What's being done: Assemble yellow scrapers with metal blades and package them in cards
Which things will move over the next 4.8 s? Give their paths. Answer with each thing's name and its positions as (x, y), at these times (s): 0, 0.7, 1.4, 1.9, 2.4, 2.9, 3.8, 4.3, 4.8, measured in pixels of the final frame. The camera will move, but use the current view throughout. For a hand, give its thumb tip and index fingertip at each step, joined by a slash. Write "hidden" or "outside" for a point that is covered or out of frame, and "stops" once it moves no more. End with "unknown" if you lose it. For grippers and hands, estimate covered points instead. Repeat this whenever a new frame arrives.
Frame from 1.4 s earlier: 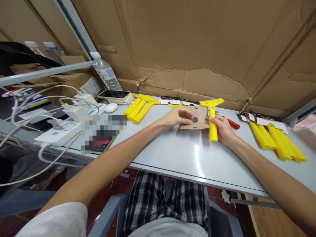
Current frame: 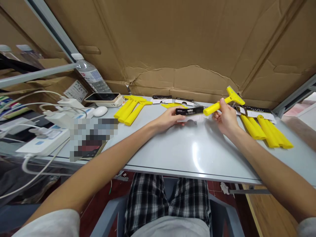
yellow scraper with blade: (221, 105) (215, 106) (214, 108) (208, 109) (209, 108) (212, 107) (214, 106) (218, 104) (216, 106)
black and white packaging card: (190, 112) (192, 109) (190, 111) (195, 120) (196, 119) (196, 115) (196, 113) (200, 113) (203, 121)
left hand: (187, 117)/(187, 113) (187, 110)/(185, 110) (193, 121)/(192, 114) (194, 127)/(194, 118) (197, 124)/(190, 109) (196, 120)/(191, 114) (195, 115)/(197, 118) (198, 118)/(192, 109) (200, 124)/(192, 127)
right hand: (221, 94)/(218, 105) (208, 104)/(206, 108) (204, 107)/(201, 111) (199, 113)/(197, 115) (203, 110)/(200, 112) (206, 107)/(204, 110) (205, 106)/(204, 110) (209, 103)/(207, 110) (210, 102)/(210, 108)

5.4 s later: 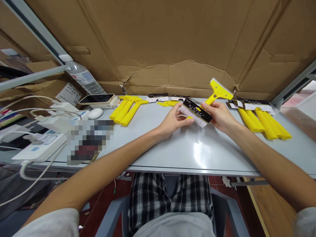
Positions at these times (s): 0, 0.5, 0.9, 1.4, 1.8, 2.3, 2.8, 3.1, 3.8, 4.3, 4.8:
yellow scraper with blade: (209, 101) (204, 102) (209, 105) (202, 99) (198, 101) (200, 108) (200, 118) (191, 119) (190, 121) (178, 133) (178, 132)
black and white packaging card: (196, 113) (189, 111) (192, 110) (193, 106) (200, 96) (211, 91) (203, 100) (193, 101) (183, 108) (175, 118) (180, 116)
left hand: (195, 120)/(189, 110) (194, 117)/(184, 106) (194, 119)/(191, 113) (195, 115)/(196, 119) (195, 117)/(194, 119) (201, 135)/(195, 132) (193, 109)/(194, 115) (187, 103)/(180, 110) (175, 108)/(170, 115) (167, 118)/(161, 124) (179, 119)/(183, 118)
right hand: (199, 102)/(198, 108) (197, 109)/(193, 102) (191, 116)/(194, 110) (199, 108)/(205, 102) (205, 99)/(206, 103) (216, 92)/(226, 94) (208, 97)/(216, 94) (195, 108)/(199, 103) (188, 121)/(190, 111) (182, 132)/(179, 130) (186, 135)/(182, 130)

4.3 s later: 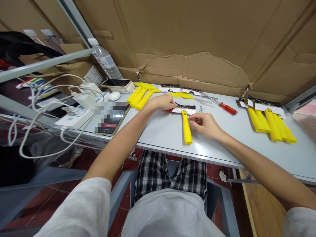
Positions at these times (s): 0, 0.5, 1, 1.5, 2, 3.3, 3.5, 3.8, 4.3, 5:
yellow scraper with blade: (186, 122) (186, 121) (186, 121) (187, 122) (194, 131) (271, 119) (267, 118) (267, 117) stops
black and white packaging card: (184, 109) (189, 108) (189, 108) (187, 107) (186, 115) (264, 103) (264, 102) (265, 103) stops
left hand: (176, 108)/(170, 112) (188, 110)/(191, 110) (180, 119)/(180, 108) (180, 127)/(182, 117) (176, 125)/(179, 123) (176, 125)/(178, 123) (176, 125)/(178, 122) (176, 125)/(177, 122) (150, 87)/(148, 83) (145, 92)/(146, 85)
right hand: (189, 122)/(187, 120) (192, 125)/(189, 121) (196, 129)/(198, 118) (183, 113)/(190, 111) (188, 123)/(186, 117) (260, 110)/(269, 101) (259, 106)/(271, 99) (242, 98)/(248, 96) (228, 99)/(230, 99) (230, 100)/(231, 99)

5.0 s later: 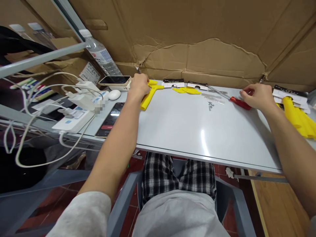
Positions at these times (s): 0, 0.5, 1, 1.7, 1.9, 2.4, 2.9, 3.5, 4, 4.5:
yellow scraper handle: (143, 94) (163, 89) (176, 103) (184, 105) (185, 110) (190, 113) (190, 116) (190, 117) (195, 119) (198, 127)
thin metal blade: hidden hidden hidden (212, 102) (214, 98) (209, 94) (207, 94) (213, 96) (213, 100) (214, 105)
left hand: (147, 89)/(147, 81) (172, 79)/(168, 69) (186, 100)/(187, 86) (195, 98)/(194, 97) (199, 102)/(197, 102) (202, 103)/(200, 96) (207, 108)/(204, 102) (205, 108)/(205, 102) (211, 109)/(209, 106) (215, 113)/(212, 112)
right hand: (242, 93)/(242, 92) (242, 93)/(242, 93) (229, 95)/(228, 96) (223, 105)/(218, 103) (225, 102)/(219, 98) (216, 98)/(212, 96) (213, 102)/(211, 99) (222, 96)/(224, 90) (215, 102)/(222, 92) (210, 104)/(212, 99)

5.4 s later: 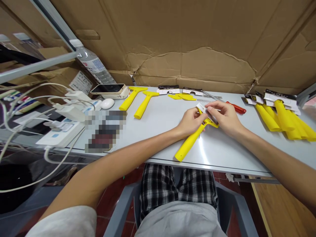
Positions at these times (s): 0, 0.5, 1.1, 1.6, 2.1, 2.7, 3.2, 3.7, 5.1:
yellow scraper handle: (194, 136) (191, 129) (187, 127) (187, 127) (187, 128) (189, 129) (208, 127) (208, 127) (212, 125)
thin metal blade: (205, 111) (200, 106) (199, 103) (199, 102) (199, 104) (198, 105) (205, 105) (205, 105) (207, 104)
left hand: (208, 114)/(206, 116) (203, 108)/(201, 110) (198, 103)/(197, 107) (197, 101)/(197, 106) (198, 102)/(196, 110) (196, 104)/(196, 112) (197, 105)/(198, 108) (195, 106)/(197, 108) (174, 102)/(180, 98)
right hand: (205, 108)/(205, 109) (204, 111)/(203, 115) (204, 110)/(203, 114) (205, 111)/(207, 116) (204, 114)/(208, 118) (203, 113)/(204, 113) (212, 107)/(215, 103) (210, 107)/(211, 104) (214, 107)/(215, 102)

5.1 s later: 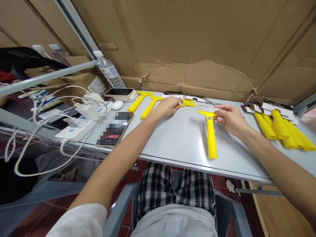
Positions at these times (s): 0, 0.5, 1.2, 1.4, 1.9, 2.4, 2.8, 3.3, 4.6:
flat yellow clamp plate: (181, 104) (182, 104) (191, 102) (194, 101) (206, 111) (207, 112) (206, 111) stops
left hand: (177, 106)/(183, 104) (179, 103)/(186, 96) (188, 100)/(190, 102) (188, 99)/(189, 99) (200, 108)/(199, 111) (200, 111)/(199, 113) (199, 109)/(200, 110) (198, 111)/(200, 110) (194, 105)/(196, 106)

